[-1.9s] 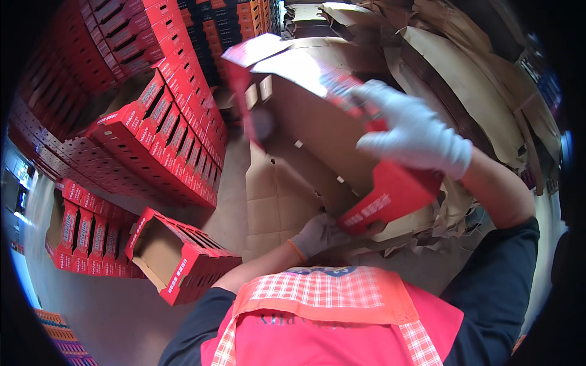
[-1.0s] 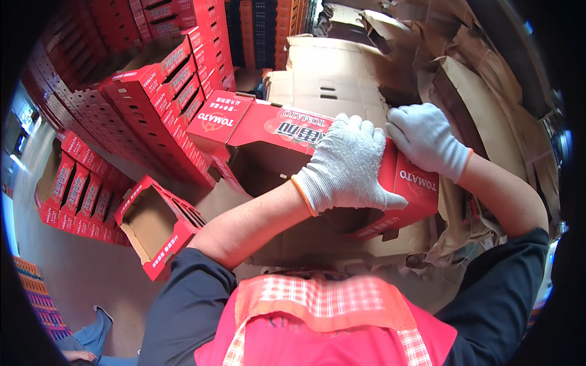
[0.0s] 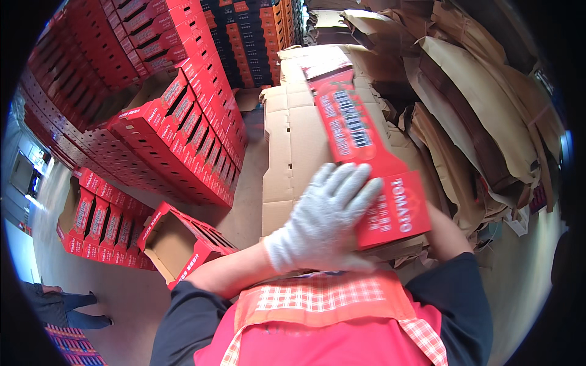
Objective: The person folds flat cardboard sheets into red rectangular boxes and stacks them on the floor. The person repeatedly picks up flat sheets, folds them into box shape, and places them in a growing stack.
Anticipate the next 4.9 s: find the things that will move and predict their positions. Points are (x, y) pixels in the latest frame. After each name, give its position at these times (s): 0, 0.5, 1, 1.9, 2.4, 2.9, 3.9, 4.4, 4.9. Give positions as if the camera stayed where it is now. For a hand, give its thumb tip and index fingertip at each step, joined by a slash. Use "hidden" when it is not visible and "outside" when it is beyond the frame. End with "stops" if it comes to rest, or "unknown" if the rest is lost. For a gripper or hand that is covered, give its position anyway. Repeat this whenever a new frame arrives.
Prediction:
red cardboard tomato box: (362, 156) (376, 137) (356, 144) (167, 243) (159, 246) stops
red cardboard tomato box: (316, 160) (316, 160) (316, 160) (316, 160) (316, 160) (316, 160) (326, 165) (326, 165) (331, 206)
left hand: (363, 255)/(367, 180) (425, 222)/(382, 144) (386, 226)/(360, 170) (225, 283)/(217, 276) (246, 292)/(242, 279) (264, 212)/(242, 194) (302, 188)/(290, 170) (280, 216)/(289, 201) (308, 284)/(307, 282)
right hand: (381, 165)/(380, 169) (405, 177)/(414, 164) (331, 147)/(321, 139) (199, 264)/(173, 250) (199, 269)/(179, 255) (349, 170)/(352, 155) (336, 193)/(343, 174) (388, 210)/(384, 204) (391, 283)/(377, 274)

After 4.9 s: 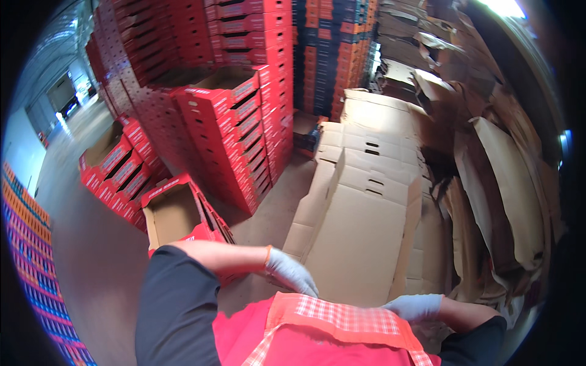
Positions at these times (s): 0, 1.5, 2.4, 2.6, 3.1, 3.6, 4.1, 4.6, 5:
red cardboard tomato box: (359, 242) (340, 181) (323, 184) (323, 190) (341, 191) (393, 191) (410, 181) (398, 177) (358, 176)
left hand: (311, 305)/(308, 304) (403, 223)/(390, 164) (395, 229)/(388, 193) (400, 230)/(390, 192) (353, 223)/(367, 182) (376, 267)/(401, 220) (436, 264)/(419, 191) (420, 267)/(411, 211) (383, 287)/(384, 255)
right hand: (382, 328)/(371, 317) (405, 163)/(416, 151) (414, 173)/(424, 180) (405, 170)/(411, 172) (387, 185)/(388, 150) (404, 237)/(400, 240) (424, 228)/(435, 214) (384, 174)/(383, 156) (371, 181)/(377, 173)

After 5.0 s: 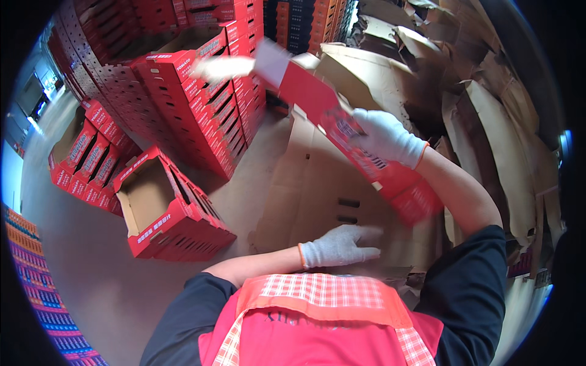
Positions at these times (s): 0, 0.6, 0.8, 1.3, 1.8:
red cardboard tomato box: (343, 133) (359, 183) (367, 177) (358, 202) (370, 180)
left hand: (377, 257)/(376, 221) (287, 211)/(298, 200) (327, 185)/(310, 176) (272, 246)/(296, 227) (308, 187)/(307, 177)
right hand: (357, 138)/(363, 129) (386, 254)/(378, 229) (395, 212)/(406, 197) (396, 279)/(389, 255) (416, 204)/(413, 188)

